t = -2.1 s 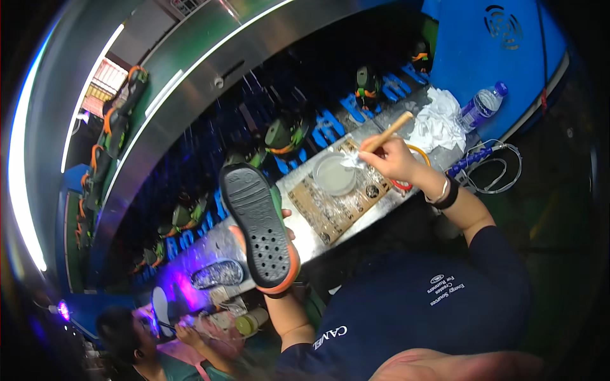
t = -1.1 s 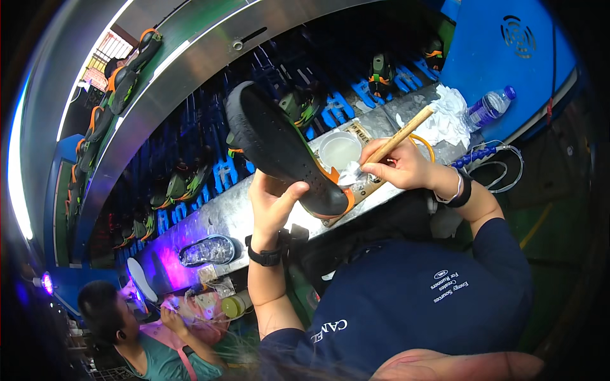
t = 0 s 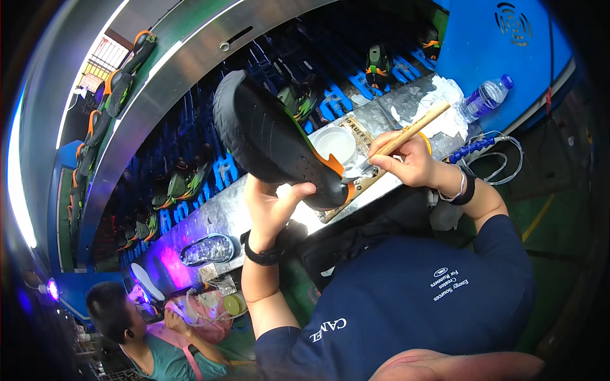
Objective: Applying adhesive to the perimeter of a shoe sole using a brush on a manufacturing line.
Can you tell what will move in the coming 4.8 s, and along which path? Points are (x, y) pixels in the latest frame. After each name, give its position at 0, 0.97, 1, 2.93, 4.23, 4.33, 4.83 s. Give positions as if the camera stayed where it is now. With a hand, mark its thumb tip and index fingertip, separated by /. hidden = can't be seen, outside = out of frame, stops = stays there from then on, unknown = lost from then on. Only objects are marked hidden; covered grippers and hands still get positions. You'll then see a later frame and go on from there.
wooden-handled brush: (400, 139) (399, 140) (399, 138) (511, 149) (488, 143) (481, 139) (369, 125)
black shoe sole with orange and green trim: (278, 143) (304, 152) (304, 153) outside outside outside hidden
black shoe sole with orange and green trim: (140, 51) (140, 51) (140, 51) (140, 51) (89, 102) (89, 114) (272, 201)
left hand: (313, 187)/(289, 159) (320, 178)/(304, 142) (321, 179)/(305, 143) outside (95, 85)/(69, 104) (86, 104)/(80, 109) (244, 201)/(277, 181)
right hand: (375, 161)/(373, 158) (363, 152)/(362, 146) (363, 149)/(362, 144) (490, 147)/(489, 139) (465, 142)/(463, 137) (455, 140)/(453, 136) (354, 142)/(356, 139)

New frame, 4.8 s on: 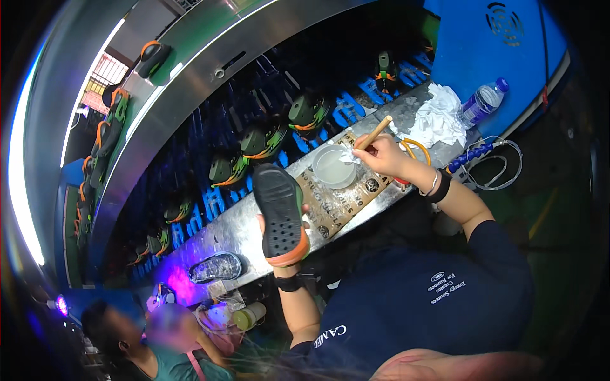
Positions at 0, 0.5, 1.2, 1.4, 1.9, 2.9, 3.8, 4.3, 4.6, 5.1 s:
wooden-handled brush: (370, 137) (362, 142) (372, 158) (370, 157) (381, 163) (383, 159) (378, 150) (375, 159) (387, 196) (501, 158)
black shoe sole with orange and green trim: (280, 213) (273, 203) (273, 174) (283, 172) (269, 173) (276, 168) (300, 179) (303, 179) (293, 170) (264, 98)
left hand: (254, 216)/(284, 195) (261, 218)/(270, 198) (292, 206)/(271, 177) (303, 206)/(283, 173) (305, 213)/(267, 180) (291, 202)/(272, 172) (310, 211)/(297, 176) (312, 212)/(298, 174) (304, 201)/(288, 167) (230, 71)/(265, 66)
right hand: (357, 154)/(358, 151) (354, 158)/(356, 154) (354, 184)/(352, 179) (350, 182)/(345, 178) (359, 188)/(355, 185) (359, 182)/(356, 178) (343, 162)/(342, 158) (339, 166)/(338, 161) (356, 206)/(355, 201) (473, 161)/(471, 152)

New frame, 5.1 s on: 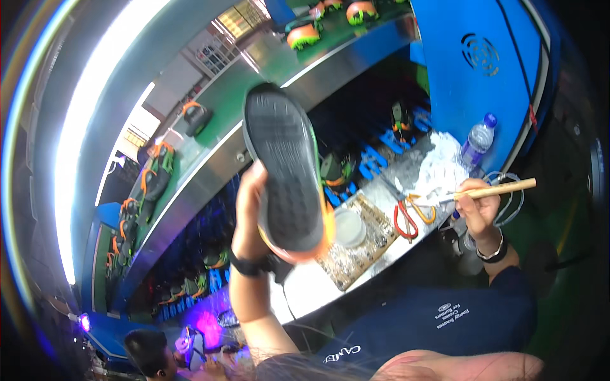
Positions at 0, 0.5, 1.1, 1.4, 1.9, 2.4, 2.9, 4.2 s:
wooden-handled brush: (486, 191) (498, 185) (467, 182) (446, 198) (379, 192) (362, 199) (366, 216) (372, 219)
black shoe sole with orange and green trim: (286, 173) (256, 30) stops
black shoe sole with orange and green trim: (197, 118) (190, 119) (206, 116) (213, 137) (263, 273) (295, 299) (313, 297) (318, 296)
left hand: (258, 159)/(283, 150) (188, 115)/(178, 124) (186, 149)/(175, 128) (222, 126)/(196, 112) (251, 245)/(285, 237) (285, 285)/(307, 279) (303, 261)/(324, 255) (305, 273)/(318, 264)
right hand: (460, 201)/(458, 193) (474, 186)/(474, 182) (443, 188)/(442, 184) (422, 207)/(420, 204) (367, 208)/(367, 205) (353, 214)/(355, 211) (348, 234)/(346, 229) (353, 236)/(351, 233)

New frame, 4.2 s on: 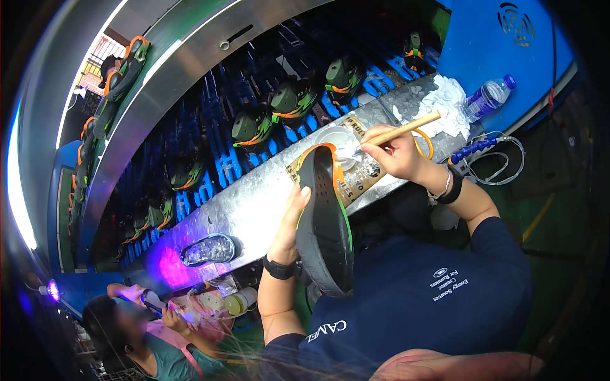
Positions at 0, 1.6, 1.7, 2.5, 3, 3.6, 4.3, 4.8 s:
wooden-handled brush: (393, 134) (418, 157) (408, 145) (442, 128) (499, 139) (481, 129) (477, 128) (441, 125)
black shoe sole with orange and green trim: (324, 219) (320, 202) (321, 203) (349, 168) hidden hidden hidden hidden
black shoe sole with orange and green trim: hidden hidden hidden hidden (128, 44) (129, 47) (163, 29) (161, 12)
left hand: (305, 190)/(319, 181) (306, 172)/(300, 141) (306, 174)/(301, 142) (299, 168)/(289, 131) outside (143, 59)/(109, 86) (156, 39)/(132, 54) (153, 3)/(173, 7)
right hand: (368, 150)/(366, 146) (380, 182)/(378, 176) (379, 158)/(378, 152) (419, 138)/(415, 133) (485, 134)/(480, 131) (469, 127)/(465, 125) (460, 127)/(456, 126) (418, 131)/(418, 131)

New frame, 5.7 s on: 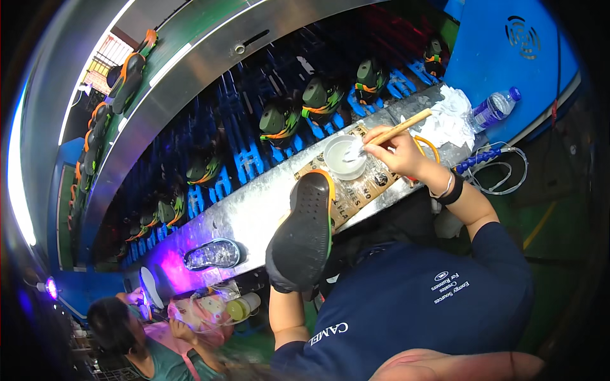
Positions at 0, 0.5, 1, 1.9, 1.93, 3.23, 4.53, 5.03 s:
wooden-handled brush: (389, 134) (383, 154) (386, 157) (401, 155) (399, 154) (407, 143) (509, 149) (501, 144)
black shoe sole with orange and green trim: (303, 231) (321, 242) (326, 238) (334, 233) (334, 233) (325, 221) outside outside
black shoe sole with orange and green trim: (128, 82) (128, 82) (128, 82) (128, 82) (128, 82) (128, 82) (128, 82) (131, 62)
left hand: (304, 225)/(315, 216) (309, 219)/(327, 213) (312, 215)/(329, 207) (322, 209)/(327, 188) (323, 209)/(327, 188) (316, 200)/(313, 165) (289, 11)/(274, 1) (141, 68)/(106, 89)
right hand: (369, 150)/(368, 146) (360, 171)/(356, 166) (364, 172)/(362, 167) (373, 173)/(371, 169) (373, 168)/(371, 164) (376, 157)/(373, 149) (494, 143)/(489, 140) (484, 138)/(479, 135)

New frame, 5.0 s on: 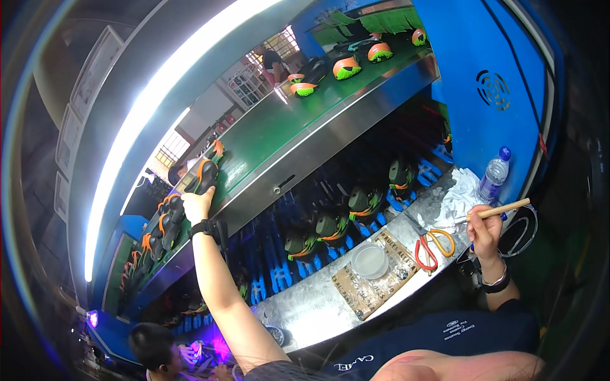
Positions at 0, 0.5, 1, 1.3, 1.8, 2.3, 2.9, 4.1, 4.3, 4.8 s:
wooden-handled brush: (492, 212) (473, 217) (402, 226) (385, 236) (389, 240) (391, 259) (393, 264) (392, 262) (391, 253) (388, 241)
black shoe sole with orange and green trim: (205, 179) (188, 191) (307, 285) (321, 310) (317, 282) (317, 275) (313, 273) (330, 270) (335, 274) (342, 277)
left hand: (214, 187)/(186, 195) (207, 185)/(179, 181) (284, 291)/(313, 276) (300, 313)/(328, 301) (313, 298)/(311, 278) (326, 295)/(314, 274) (335, 299)/(305, 273) (332, 287)/(325, 266) (337, 291)/(332, 269) (342, 293)/(338, 270)
right hand: (475, 215)/(471, 213) (458, 222)/(455, 220) (386, 241)/(388, 239) (376, 249)/(379, 246) (380, 253)/(381, 249) (375, 282)/(375, 278) (376, 283)/(376, 279) (372, 278)/(370, 274) (371, 265)/(370, 263) (364, 251)/(363, 246)

